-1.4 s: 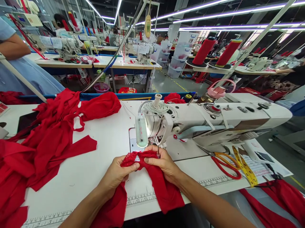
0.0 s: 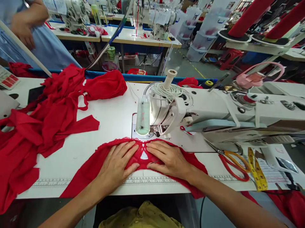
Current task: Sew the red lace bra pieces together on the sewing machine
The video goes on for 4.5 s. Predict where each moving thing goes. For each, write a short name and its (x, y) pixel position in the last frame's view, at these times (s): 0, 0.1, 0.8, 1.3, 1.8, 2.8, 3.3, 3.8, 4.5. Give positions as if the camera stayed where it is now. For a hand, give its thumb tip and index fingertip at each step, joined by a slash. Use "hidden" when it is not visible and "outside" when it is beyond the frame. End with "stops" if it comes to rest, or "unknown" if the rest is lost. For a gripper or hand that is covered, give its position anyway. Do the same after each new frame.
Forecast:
red lace bra with white label: (142, 156) (142, 155) (143, 156) (134, 156) (141, 156) (143, 155) stops
left hand: (134, 161)/(137, 145) (134, 161)/(138, 144) (135, 160)/(138, 144) (146, 184)/(148, 170) (139, 165)/(148, 161) (141, 158)/(141, 140) (140, 158)/(141, 140) (139, 157)/(140, 141) (139, 158)/(139, 142)
right hand: (148, 165)/(144, 149) (148, 165)/(144, 149) (149, 166)/(145, 150) (139, 158)/(142, 160) (150, 158)/(145, 153) (148, 161)/(150, 140) stops

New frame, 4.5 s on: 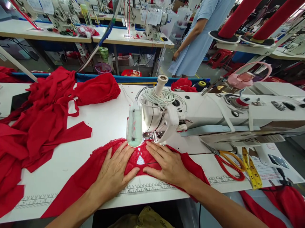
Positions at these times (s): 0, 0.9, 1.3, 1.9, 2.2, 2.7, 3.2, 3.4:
red lace bra with white label: (139, 161) (139, 161) (139, 161) (139, 162) (139, 162) (140, 164) (138, 212) (136, 217)
left hand: (135, 165)/(134, 148) (136, 166)/(135, 148) (136, 166)/(135, 147) (136, 166)/(135, 147) (136, 166)/(135, 147) (137, 162)/(133, 142) (123, 174)/(132, 175) (121, 183)/(133, 186)
right hand: (144, 169)/(145, 145) (144, 168)/(146, 146) (144, 168)/(146, 146) (144, 168)/(145, 146) (144, 168)/(145, 147) (160, 150)/(156, 143) (152, 221)/(142, 213) (142, 181)/(130, 169)

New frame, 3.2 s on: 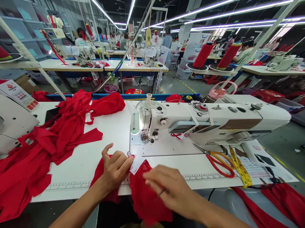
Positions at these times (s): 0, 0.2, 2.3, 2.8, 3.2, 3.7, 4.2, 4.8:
red lace bra with white label: (138, 182) (137, 186) (113, 146) (114, 147) (114, 148) (115, 149) (113, 147) (112, 145)
small metal thread snips: hidden hidden hidden hidden hidden (186, 142) (189, 157) (138, 157)
left hand: (128, 159)/(134, 160) (127, 164)/(135, 167) (128, 156)/(125, 155) unknown
right hand: (148, 185)/(141, 182) (141, 162)/(133, 156) (224, 163)/(215, 157) (253, 155)/(244, 153) (203, 152)/(197, 148) (188, 145)/(189, 144) (195, 161)/(187, 156) (140, 161)/(140, 160)

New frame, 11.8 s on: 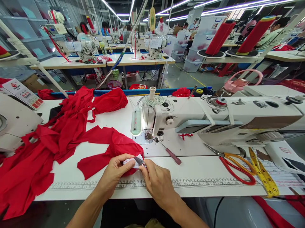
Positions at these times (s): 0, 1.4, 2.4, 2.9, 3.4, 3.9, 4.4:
red lace bra with white label: (117, 144) (138, 178) (137, 155) (144, 154) stops
small metal thread snips: (140, 161) (150, 161) (205, 153) (176, 157) (153, 168) (153, 169) (156, 168)
left hand: (137, 159)/(139, 159) (140, 176)/(135, 174) (132, 169)/(139, 159) (143, 173)/(148, 159) (141, 154)/(141, 156) (143, 152)/(143, 156) (142, 162)/(146, 160)
right hand: (143, 166)/(142, 167) (149, 159)/(143, 158) (198, 147)/(197, 148) (172, 154)/(175, 146) (160, 159)/(149, 159) (159, 159)/(149, 158) (161, 161)/(149, 158)

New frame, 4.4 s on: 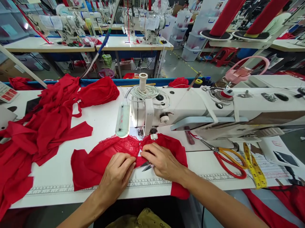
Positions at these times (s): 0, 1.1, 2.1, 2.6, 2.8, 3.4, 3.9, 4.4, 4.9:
small metal thread snips: (148, 166) (145, 169) (154, 154) (165, 176) (150, 162) (152, 151) (152, 151) (145, 153) hidden
left hand: (132, 162)/(137, 159) (131, 163)/(137, 158) (136, 155)/(136, 160) (137, 156)/(137, 158) (137, 155)/(138, 159) (135, 156)/(138, 146) (135, 156)/(137, 146) (134, 156)/(137, 147) (131, 153)/(133, 155)
right hand: (153, 159)/(141, 156) (153, 162)/(138, 155) (146, 158)/(143, 143) (166, 168)/(158, 171) (154, 156)/(143, 153) (146, 164)/(140, 142) (145, 164)/(140, 142) (147, 155)/(150, 155) (142, 157)/(149, 159)

